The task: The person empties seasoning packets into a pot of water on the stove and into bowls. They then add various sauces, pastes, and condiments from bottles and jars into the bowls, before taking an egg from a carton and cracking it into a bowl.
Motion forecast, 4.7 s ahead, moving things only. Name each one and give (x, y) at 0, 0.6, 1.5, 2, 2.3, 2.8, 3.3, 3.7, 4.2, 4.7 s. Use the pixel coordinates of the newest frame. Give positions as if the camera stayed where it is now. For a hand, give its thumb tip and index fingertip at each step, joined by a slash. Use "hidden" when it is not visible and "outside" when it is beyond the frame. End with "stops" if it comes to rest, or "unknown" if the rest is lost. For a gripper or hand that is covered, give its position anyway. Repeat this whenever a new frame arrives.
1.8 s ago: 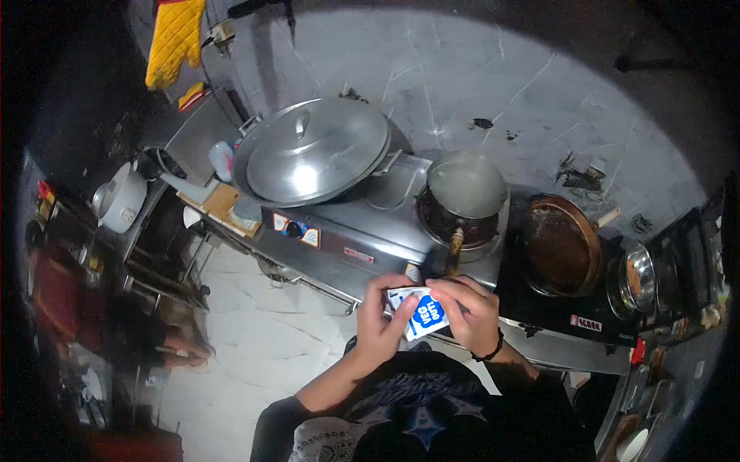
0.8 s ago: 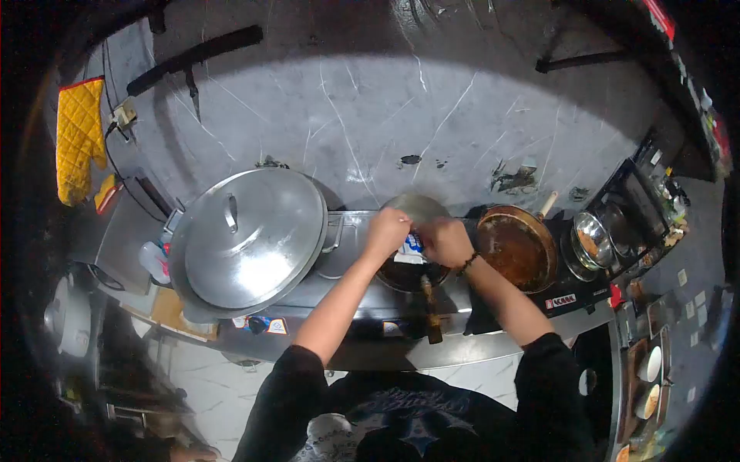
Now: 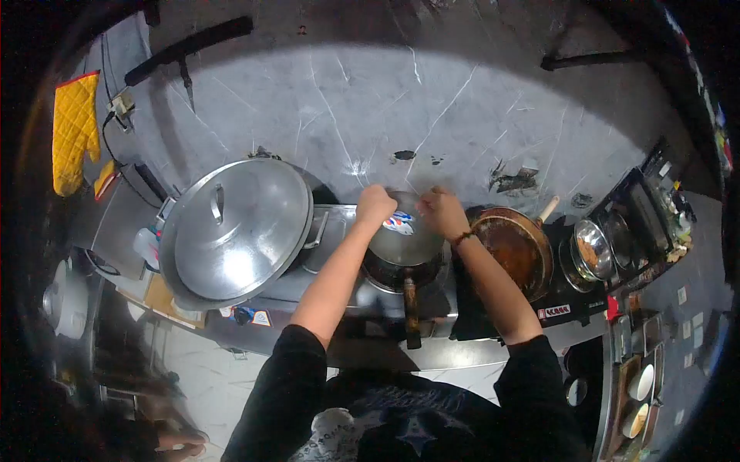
blue and white seasoning packets: (399, 222) (394, 221) (392, 233) (391, 230) (407, 227) (402, 212) (408, 207) (408, 209) (408, 214) (406, 208)
torn packet top strips: (421, 207) (436, 220) (469, 317) stops
left hand: (386, 201)/(381, 198) (385, 205)/(386, 206) (386, 216)/(388, 215) (380, 216)/(384, 213) (399, 217)/(403, 215) (404, 221)/(395, 204) (408, 219)/(405, 209) (405, 221)/(399, 208) (406, 227)/(398, 208) (395, 214)/(390, 204)
right hand: (421, 205)/(424, 197) (438, 216)/(437, 223) (477, 322)/(481, 318) (480, 303)/(485, 290) (424, 244)/(426, 224) (418, 225)/(418, 203) (422, 215)/(428, 196) (417, 216)/(425, 199) (418, 213)/(421, 208) (417, 205)/(420, 200)

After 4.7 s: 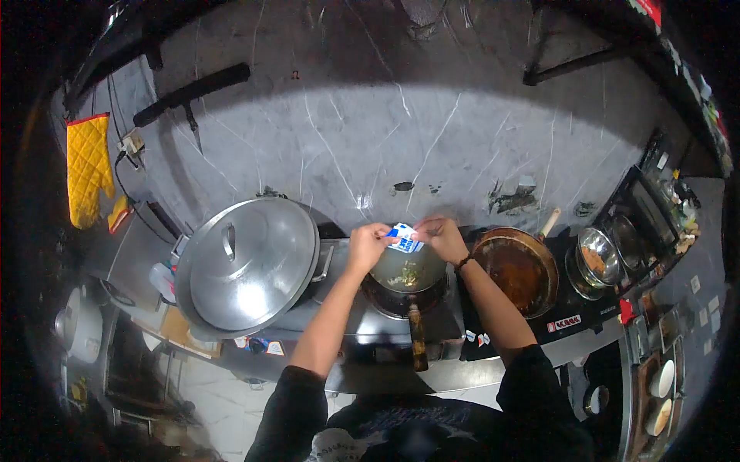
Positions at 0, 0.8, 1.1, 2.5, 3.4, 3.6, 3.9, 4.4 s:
left hand: (396, 244)/(390, 235) (403, 247)/(395, 239) (403, 248)/(396, 242) (413, 254)/(401, 244) (393, 248)/(390, 239) (400, 256)/(395, 243) (405, 251)/(396, 246) (404, 250)/(393, 241)

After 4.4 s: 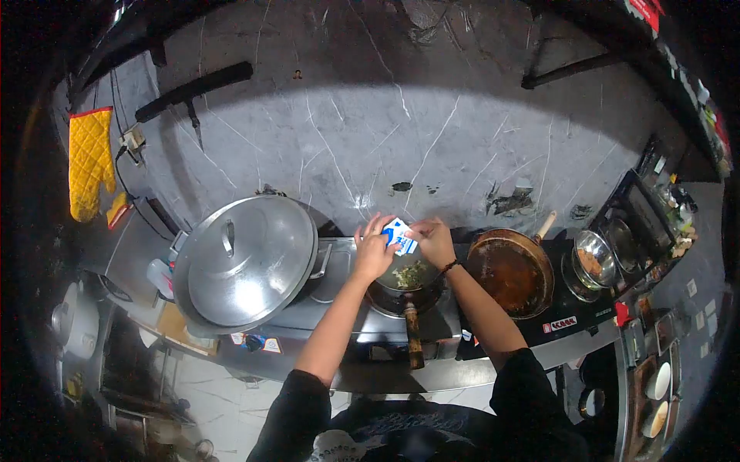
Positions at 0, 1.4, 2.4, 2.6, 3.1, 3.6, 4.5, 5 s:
left hand: (401, 249)/(391, 240) (399, 253)/(397, 238) (399, 247)/(390, 232) (396, 244)/(384, 229) (394, 245)/(386, 230) (395, 245)/(385, 227) (400, 248)/(399, 233) (390, 245)/(391, 230)

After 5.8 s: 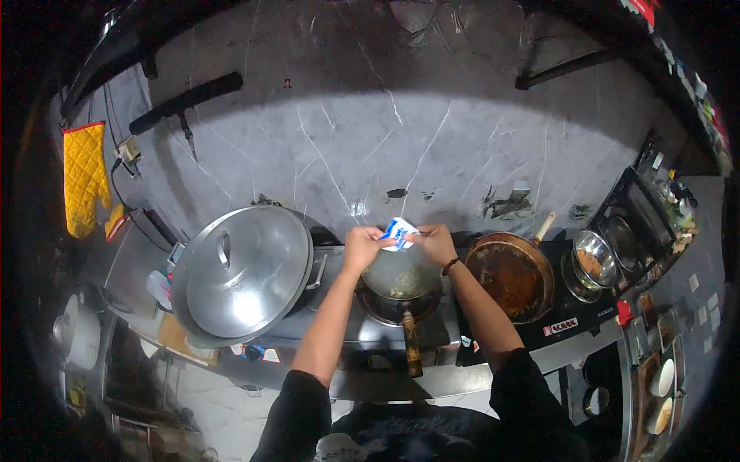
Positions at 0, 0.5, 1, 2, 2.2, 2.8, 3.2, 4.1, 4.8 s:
left hand: (393, 242)/(385, 241) (389, 240)/(382, 236) (393, 242)/(387, 237) (397, 245)/(395, 239) (395, 243)/(393, 235) (393, 242)/(387, 229) (393, 238)/(380, 224) (392, 241)/(385, 238) (387, 240)/(378, 235)

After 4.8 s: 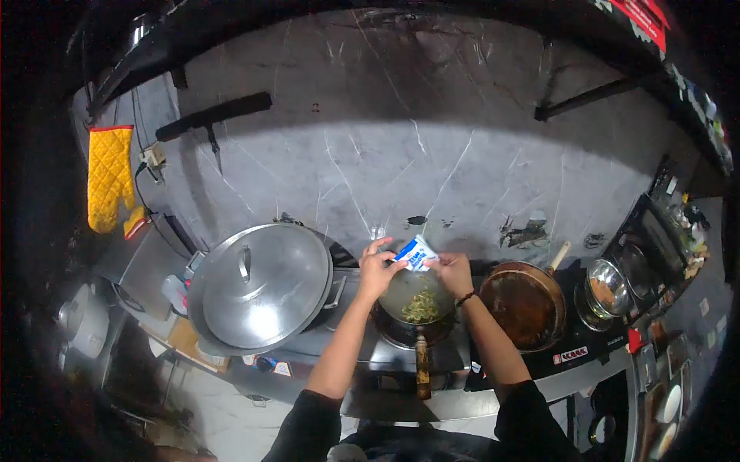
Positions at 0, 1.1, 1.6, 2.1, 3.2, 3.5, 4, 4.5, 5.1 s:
left hand: (405, 266)/(397, 260) (413, 269)/(408, 265) (415, 268)/(411, 263) (412, 259)/(402, 250) (411, 272)/(402, 264) (405, 266)/(398, 260) (406, 266)/(400, 263) (413, 272)/(406, 271) (412, 272)/(410, 269)
right hand: (425, 264)/(427, 262) (426, 263)/(432, 260) (435, 261)/(441, 267) (435, 255)/(441, 255) (431, 262)/(434, 268) (433, 263)/(435, 267) (433, 263)/(437, 266) (429, 268)/(434, 268) (481, 373)/(493, 357)

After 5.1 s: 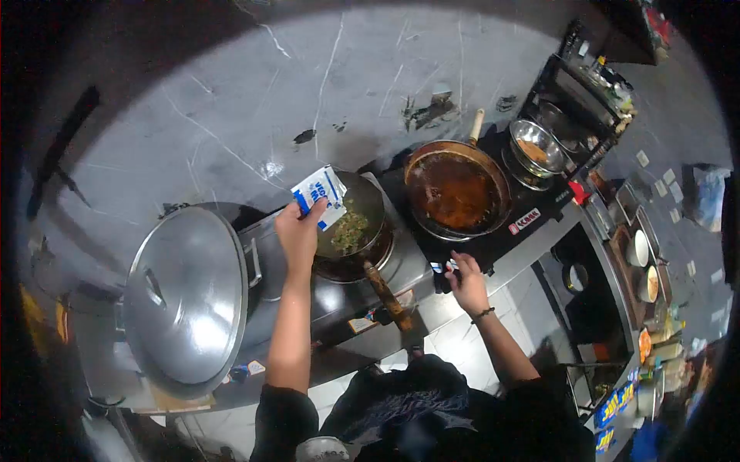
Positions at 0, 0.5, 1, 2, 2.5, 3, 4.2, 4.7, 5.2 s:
blue and white seasoning packets: (320, 195) (309, 292) (300, 451) outside (163, 447) hidden hidden hidden hidden
torn packet top strips: (444, 267) (455, 291) (372, 412) (172, 447) hidden hidden hidden hidden hidden
left hand: (324, 200)/(320, 197) (312, 304)/(311, 296) (303, 453)/(302, 449) outside (165, 451)/(166, 448) (141, 395)/(143, 391) outside unknown
right hand: (449, 275)/(454, 253) (459, 302)/(452, 291) (376, 398)/(370, 395) (173, 448)/(170, 446) (146, 400)/(146, 395) (145, 398)/(141, 393) outside unknown

